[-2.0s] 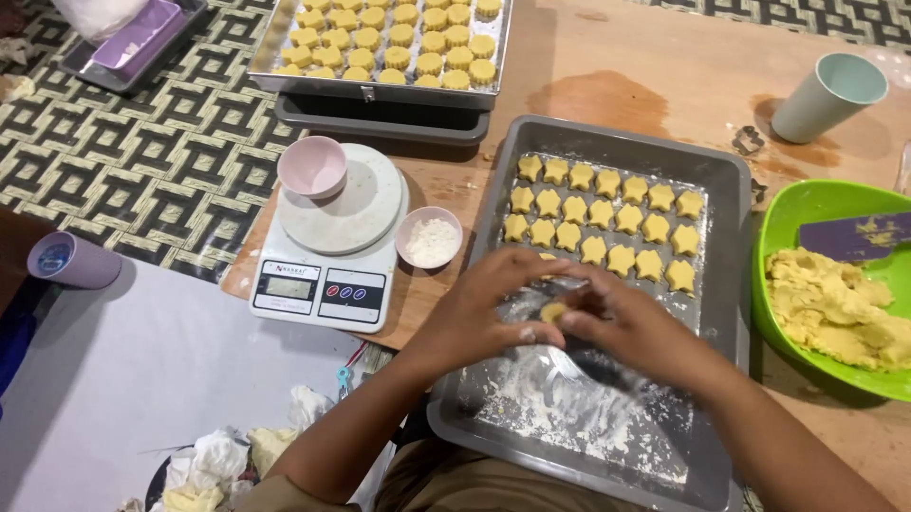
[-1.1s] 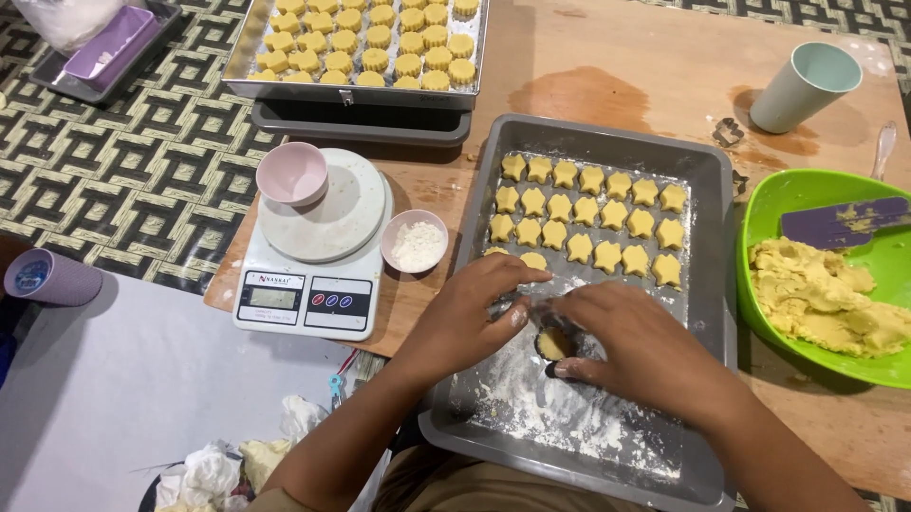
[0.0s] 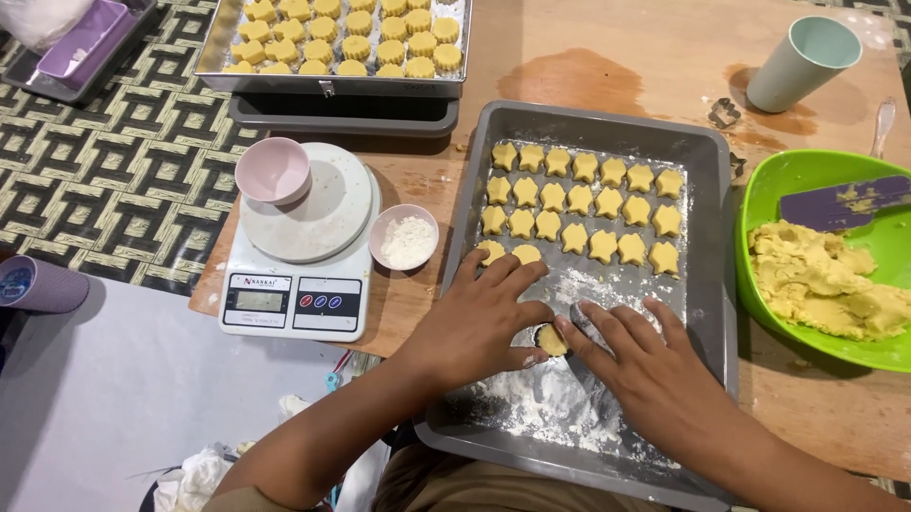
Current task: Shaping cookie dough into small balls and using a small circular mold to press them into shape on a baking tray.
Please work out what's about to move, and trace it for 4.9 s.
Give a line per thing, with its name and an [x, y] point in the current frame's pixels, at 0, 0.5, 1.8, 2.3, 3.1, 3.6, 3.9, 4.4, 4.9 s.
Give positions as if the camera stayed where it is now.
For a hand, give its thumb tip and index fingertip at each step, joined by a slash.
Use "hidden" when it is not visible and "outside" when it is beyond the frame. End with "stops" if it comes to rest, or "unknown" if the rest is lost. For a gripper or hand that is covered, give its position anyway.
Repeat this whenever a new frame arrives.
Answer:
left hand: [541, 358]/[539, 317] [540, 354]/[538, 316] [530, 369]/[547, 332] [523, 369]/[542, 333] [538, 362]/[545, 308] stops
right hand: [626, 379]/[568, 318] [646, 372]/[568, 320] [643, 378]/[561, 350] [632, 381]/[561, 335] [626, 382]/[554, 332] [628, 375]/[560, 321] [645, 398]/[574, 331] [629, 414]/[569, 350] [626, 413]/[571, 345]

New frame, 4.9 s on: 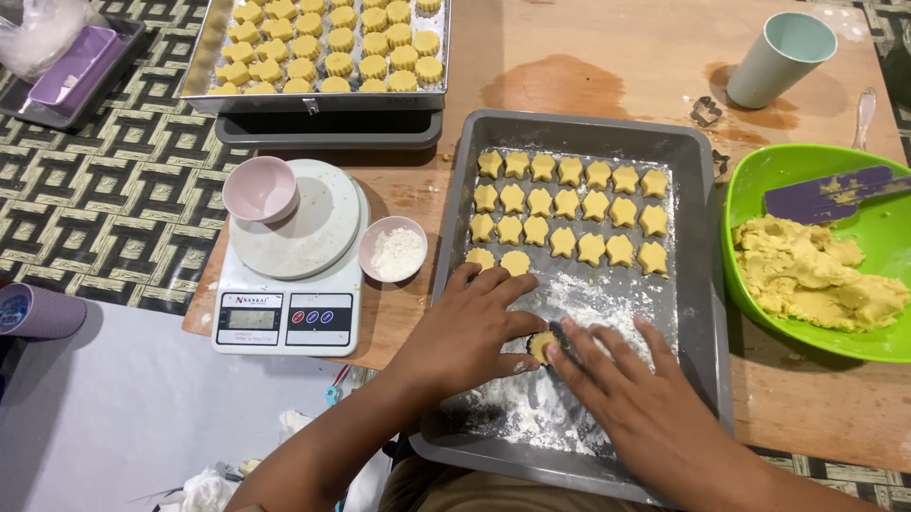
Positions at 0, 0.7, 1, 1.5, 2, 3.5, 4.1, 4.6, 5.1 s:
round fluted metal cookie mold: [542, 347] [536, 346] [535, 350] [559, 296] [573, 315] [586, 249] [589, 248] [585, 252] [586, 257]
round fluted dough cookie: [542, 347] [535, 346] [544, 327] [559, 293] [572, 312] [587, 248] [590, 247] [585, 249] [587, 256]
left hand: [532, 366]/[532, 331] [501, 341]/[538, 296] [488, 324]/[532, 287] [510, 340]/[541, 268] [510, 385]/[507, 315] [579, 281]/[590, 230] [581, 280]/[602, 224] [578, 285]/[603, 228] [579, 294]/[605, 236]
right hand: [616, 410]/[557, 345] [560, 381]/[540, 321] [552, 370]/[530, 326] [587, 296]/[550, 268] [592, 308]/[551, 273] [625, 245]/[585, 191] [640, 239]/[591, 186] [635, 244]/[589, 191] [637, 247]/[587, 192]

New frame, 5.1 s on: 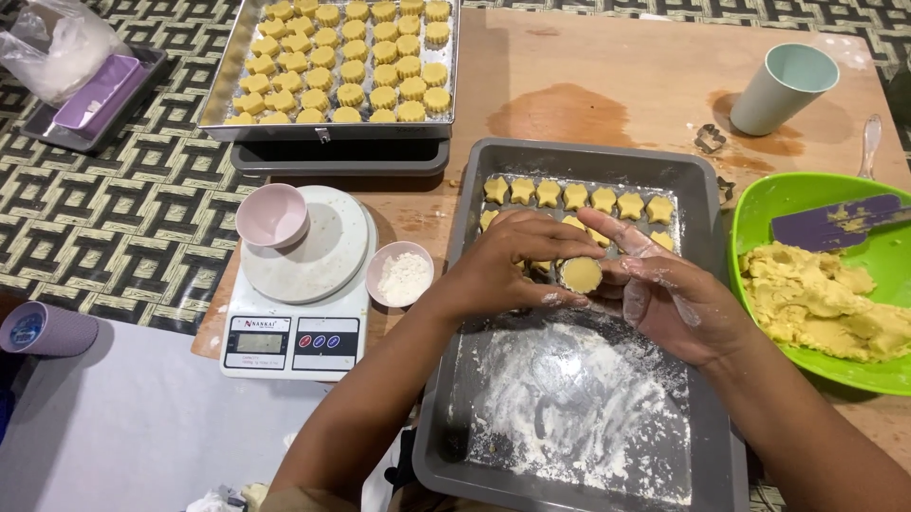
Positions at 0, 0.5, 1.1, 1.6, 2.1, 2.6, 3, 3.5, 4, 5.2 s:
left hand: [573, 312]/[598, 254] [574, 314]/[595, 256] [575, 309]/[595, 250] [576, 311]/[596, 254] [574, 294]/[591, 239] [576, 303]/[594, 245] stops
right hand: [628, 266]/[581, 211] [629, 266]/[583, 207] [647, 256]/[595, 204] [644, 259]/[594, 205] [646, 249]/[600, 195] [637, 252]/[596, 199] [643, 249]/[598, 198] [637, 252]/[593, 204] [642, 256]/[590, 206] [645, 246]/[598, 199]

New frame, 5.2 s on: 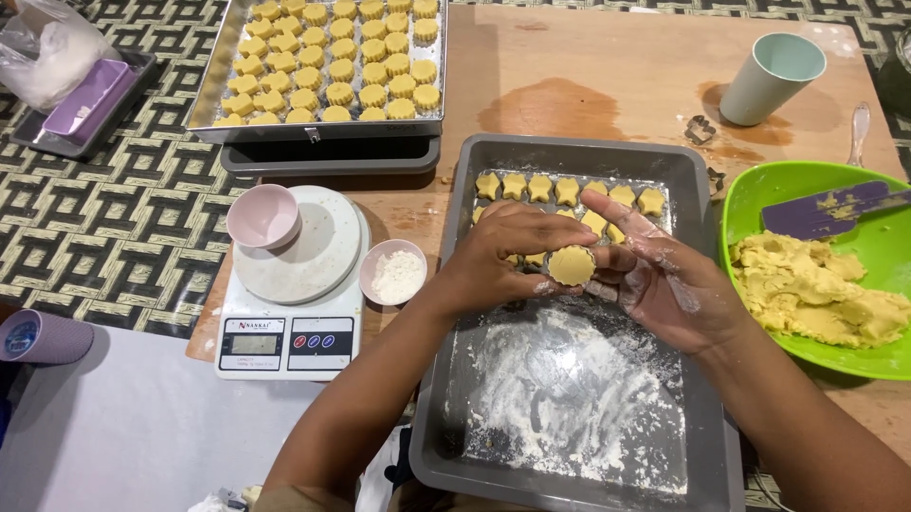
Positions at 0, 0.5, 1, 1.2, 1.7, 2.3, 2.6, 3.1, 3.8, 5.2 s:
round fluted metal cookie mold: [571, 267] [569, 258] [567, 263] [567, 264] [569, 263] [560, 264] [562, 264] [558, 264] [436, 332] [433, 354]
round fluted dough cookie: [572, 265] [569, 254] [568, 258] [568, 260] [579, 260] [570, 259] [573, 261] [586, 266] [554, 326] [548, 295]
left hand: [566, 299]/[587, 244] [569, 293]/[584, 232] [566, 297]/[586, 240] [562, 298]/[587, 239] [579, 282]/[587, 229] [556, 278]/[578, 235] [556, 276]/[585, 234] [552, 280]/[580, 231] [460, 360]/[441, 302] [453, 379]/[435, 319]
right hand: [638, 238]/[591, 193] [629, 236]/[587, 196] [622, 244]/[583, 201] [622, 245]/[583, 202] [567, 294]/[590, 210] [579, 278]/[582, 211] [571, 288]/[574, 213] [603, 268]/[575, 223] [555, 355]/[523, 294] [551, 317]/[528, 234]

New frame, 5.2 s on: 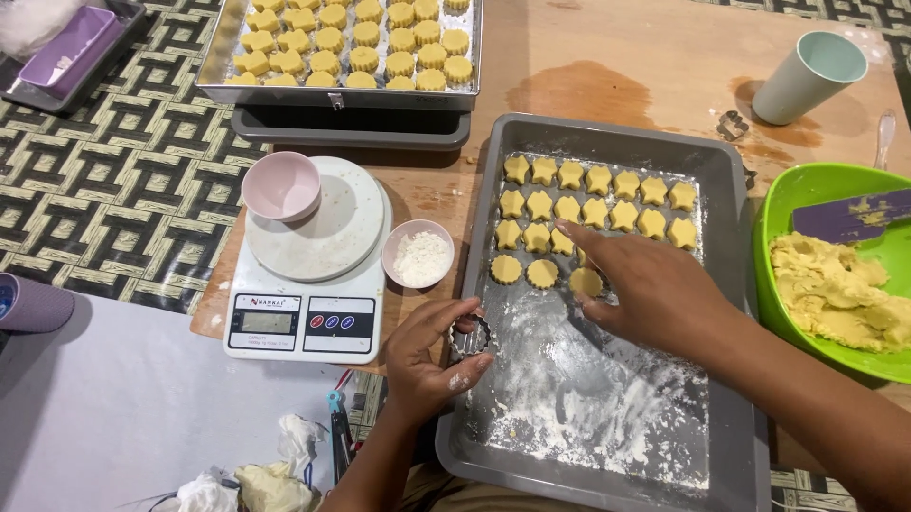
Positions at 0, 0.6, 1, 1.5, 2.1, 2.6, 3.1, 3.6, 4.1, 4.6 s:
round fluted metal cookie mold: [470, 336] [467, 337] [461, 333] [456, 322] [452, 314] [456, 323] [564, 400] [573, 376] stops
left hand: [488, 362]/[474, 300] [488, 361]/[471, 299] [487, 356]/[472, 297] [487, 350]/[474, 291] [483, 348]/[472, 288] [490, 351]/[481, 297] [576, 449]/[609, 401] [579, 441]/[585, 383] [552, 423]/[555, 390] [420, 468]/[433, 464]
right hand: [586, 306]/[567, 220] [605, 280]/[590, 188] [885, 162]/outside [770, 390]/[782, 355] [789, 377]/[798, 363] [796, 374]/[802, 367] [591, 417]/[551, 335] [599, 387]/[599, 365] [596, 375]/[591, 359] [599, 366]/[594, 356]

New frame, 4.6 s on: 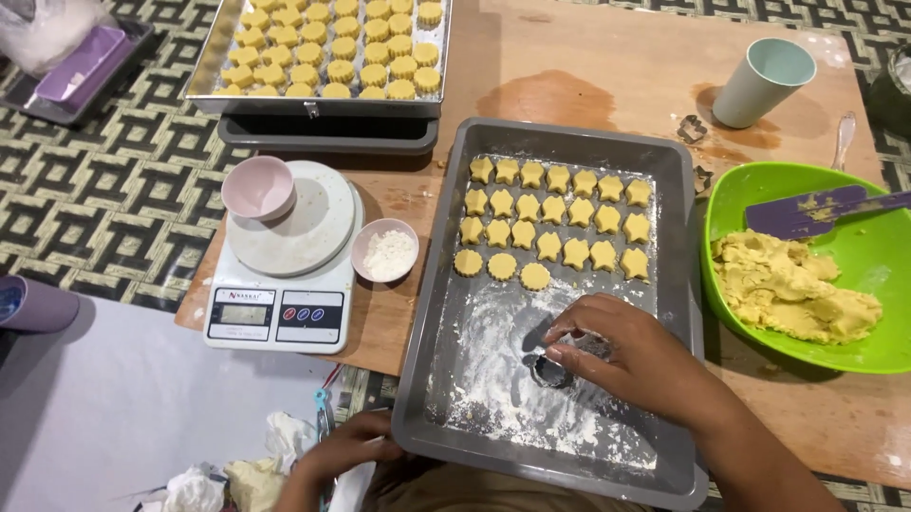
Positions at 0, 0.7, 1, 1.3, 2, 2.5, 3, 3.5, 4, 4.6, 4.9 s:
round fluted metal cookie mold: [552, 370] [541, 369] [541, 369] [541, 369] [541, 369] [550, 367] [530, 371] [510, 375] [513, 369] [524, 371] [528, 373]
small lump of yellow dough: hidden hidden hidden hidden [845, 260] [834, 247] [816, 261] [806, 274] [820, 259] [574, 331] [811, 267]
left hand: [395, 456]/[408, 452] [478, 442]/[481, 429] [481, 411]/[479, 398] [449, 378]/[442, 366] [478, 424]/[480, 397] [540, 404]/[568, 352] [532, 362]/[535, 367] [499, 387]/[524, 343] [515, 387]/[519, 334] [518, 390]/[502, 353] [523, 393]/[510, 355]
right hand: [555, 353]/[552, 344] [799, 282]/[807, 256] [863, 279]/[875, 254] [814, 314]/[839, 265] [845, 248]/[839, 235] [833, 257]/[817, 244] [817, 276]/[816, 248] [828, 258]/[811, 256] [847, 264]/[824, 235] [597, 344]/[579, 318] [793, 302]/[820, 246]

